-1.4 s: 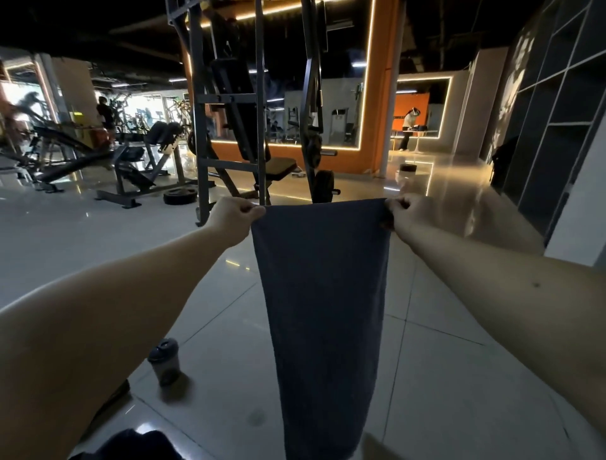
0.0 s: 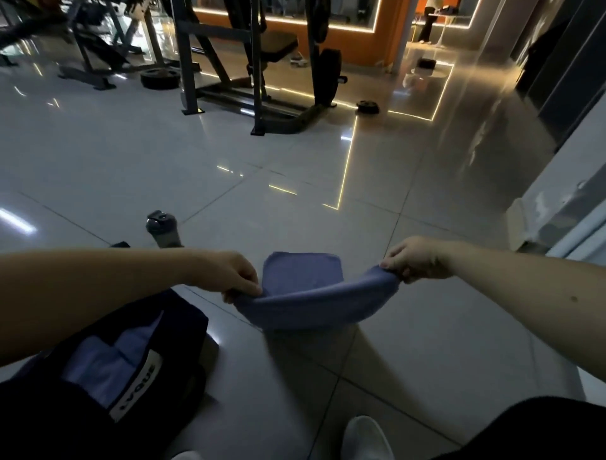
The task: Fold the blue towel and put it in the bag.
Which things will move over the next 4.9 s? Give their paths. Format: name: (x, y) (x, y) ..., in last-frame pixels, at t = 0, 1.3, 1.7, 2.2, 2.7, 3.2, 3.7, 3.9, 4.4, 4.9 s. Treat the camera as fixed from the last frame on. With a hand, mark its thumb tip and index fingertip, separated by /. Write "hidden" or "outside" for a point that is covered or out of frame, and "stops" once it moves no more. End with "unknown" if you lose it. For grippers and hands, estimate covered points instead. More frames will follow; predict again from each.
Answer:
blue towel: (311, 299) (310, 321) (310, 317) (305, 298) (296, 249) (288, 282) (296, 270) (300, 273) (287, 286) (292, 293)
left hand: (258, 291)/(245, 298) (271, 280)/(270, 280) (277, 278)/(276, 277) (271, 269)/(269, 268) (260, 231)/(260, 230) (245, 239)/(241, 238) (246, 242)/(241, 243) (254, 239)/(247, 238) (244, 243)/(233, 244) (247, 262)/(237, 257)
right hand: (383, 268)/(386, 276) (327, 270)/(327, 270) (329, 270)/(329, 272) (342, 254)/(343, 259) (352, 225)/(351, 231) (351, 238)/(352, 243) (361, 238)/(358, 244) (362, 235)/(360, 238) (357, 256)/(353, 258) (363, 255)/(356, 247)

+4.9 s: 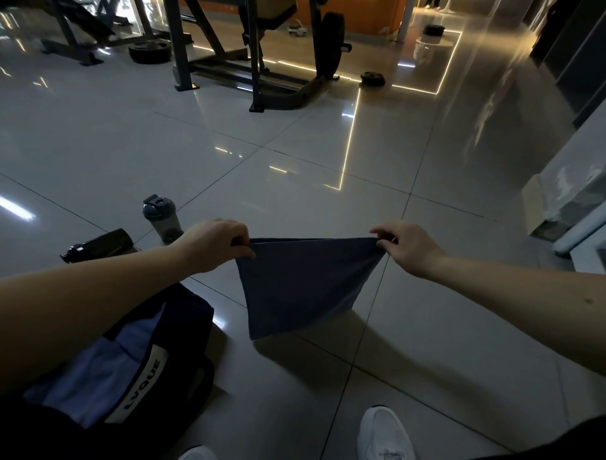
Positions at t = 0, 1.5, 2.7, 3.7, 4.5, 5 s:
blue towel: (303, 283) (316, 257) (317, 326) (313, 331) stops
left hand: (254, 251)/(242, 246) (262, 249)/(257, 246) (275, 306)/(272, 310) (298, 338)/(289, 311) (359, 358)/(357, 343) (361, 347)/(356, 347)
right hand: (380, 241)/(372, 232) (380, 245)/(380, 242) (361, 303)/(364, 303) (338, 342)/(338, 317) (351, 312)/(352, 298) (356, 311)/(359, 306)

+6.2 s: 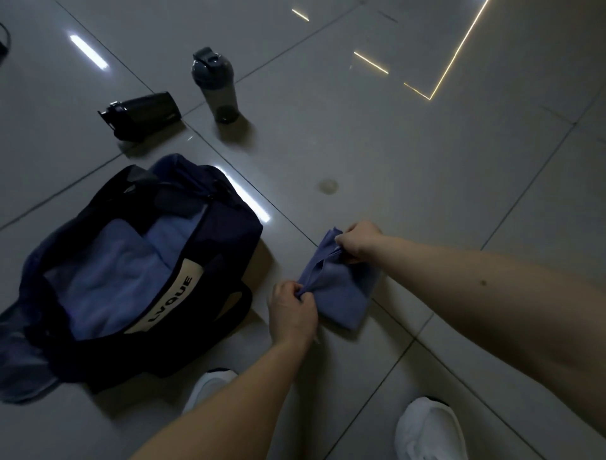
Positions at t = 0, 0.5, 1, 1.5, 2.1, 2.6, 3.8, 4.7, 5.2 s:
blue towel: (338, 283) (345, 275) (351, 266) (300, 173) (97, 222) (110, 231) (177, 212) (174, 214) (187, 216)
left hand: (303, 295)/(305, 295) (329, 275)/(306, 267) (328, 274)/(319, 269) (282, 189)/(267, 129) (116, 235)/(85, 168) (120, 240)/(98, 186) (185, 210)/(156, 191) (193, 229)/(171, 208) (193, 228)/(184, 208)
right hand: (339, 240)/(342, 245) (365, 274)/(382, 269) (355, 278)/(362, 278) (318, 180)/(330, 145) (110, 214)/(103, 200) (152, 211)/(130, 207) (195, 218)/(186, 183) (220, 220)/(225, 221) (220, 214)/(227, 215)

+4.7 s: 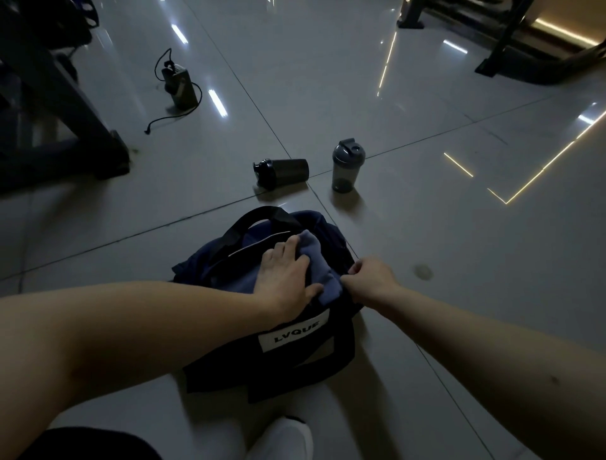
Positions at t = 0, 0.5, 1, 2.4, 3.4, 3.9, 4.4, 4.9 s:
blue towel: (315, 266) (323, 270) (303, 252) (324, 272) (306, 276) (306, 276) hidden hidden
navy LVQUE duffel bag: (270, 308) (271, 306) (269, 306) (274, 302) (275, 302) (275, 306) (329, 292) (435, 310)
left hand: (323, 281)/(306, 258) (322, 280)/(315, 260) (335, 284)/(338, 263) (309, 278)/(334, 259) (205, 280)/(203, 269) (205, 291)/(203, 292) (254, 253)/(259, 250) (384, 274)/(387, 268)
right hand: (344, 281)/(350, 283) (346, 275)/(353, 278) (341, 275)/(342, 278) (352, 264)/(350, 248) (351, 240)/(350, 237) (352, 252)/(355, 249) (443, 252)/(446, 249) (598, 276)/(594, 273)

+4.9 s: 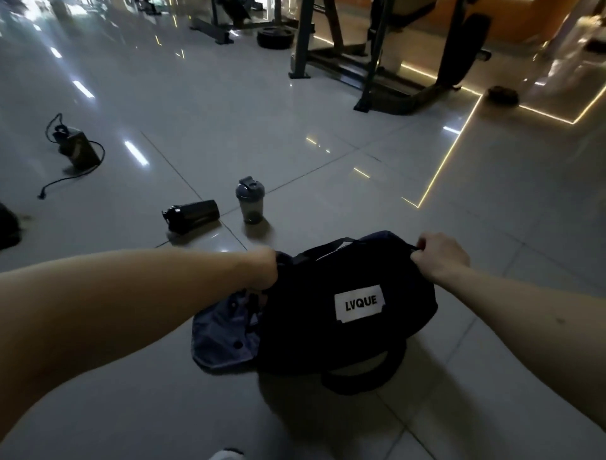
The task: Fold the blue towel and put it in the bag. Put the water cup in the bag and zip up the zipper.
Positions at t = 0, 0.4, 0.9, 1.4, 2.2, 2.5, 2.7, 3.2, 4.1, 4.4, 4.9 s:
navy LVQUE duffel bag: (339, 308) (360, 306) (356, 305) (334, 313) (334, 313) (334, 313) (334, 313) (334, 313) (364, 301) (366, 307) (370, 303)
translucent shaker cup with gray lid: (251, 200) (251, 200) (251, 200) (251, 200) (248, 197) (248, 199) (247, 201) (247, 247) (280, 312) (292, 316) (302, 311)
left hand: (272, 286)/(275, 280) (304, 269)/(310, 266) (299, 277)/(291, 274) (239, 238)/(229, 240) (243, 197)/(231, 179) (246, 208)/(239, 185) (251, 213)/(239, 190) (253, 255)/(236, 228) (281, 338)/(263, 290) (296, 340)/(279, 290) (311, 329)/(286, 293)
right hand: (419, 253)/(418, 251) (449, 258)/(447, 259) (425, 269)/(434, 254) (305, 219)/(308, 211) (250, 204)/(252, 188) (249, 206)/(253, 185) (246, 209)/(249, 187) (258, 242)/(266, 225) (311, 308)/(311, 304) (330, 316)/(321, 308) (343, 316)/(340, 310)

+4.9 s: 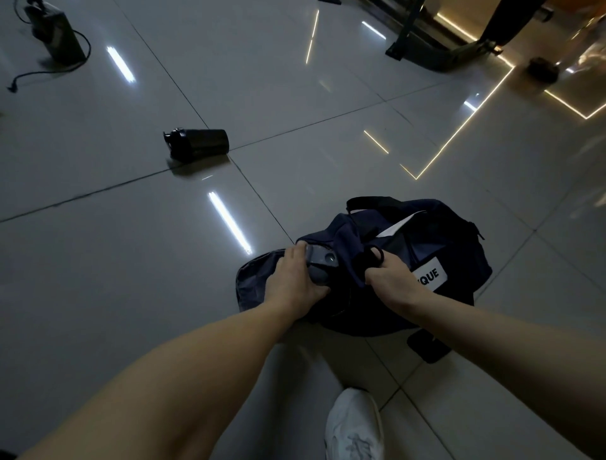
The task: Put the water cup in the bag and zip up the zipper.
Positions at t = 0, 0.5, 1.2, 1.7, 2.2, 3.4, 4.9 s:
navy LVQUE duffel bag: (386, 268) (379, 272) (381, 274) (386, 272) (384, 268) (349, 231) (348, 236)
translucent shaker cup with gray lid: (320, 267) (306, 261) (273, 255) (283, 255) (307, 248) (301, 264) (287, 264)
left hand: (331, 287)/(308, 246) (319, 282)/(296, 245) (290, 273)/(257, 239) (296, 277)/(270, 237) (314, 275)/(314, 207) (317, 271)/(281, 239) (261, 248)/(274, 235)
right hand: (373, 279)/(374, 273) (329, 227)/(325, 210) (304, 269)/(316, 256) (316, 242)/(316, 242) (314, 235)/(313, 235) (343, 270)/(352, 274) (270, 262)/(287, 277)

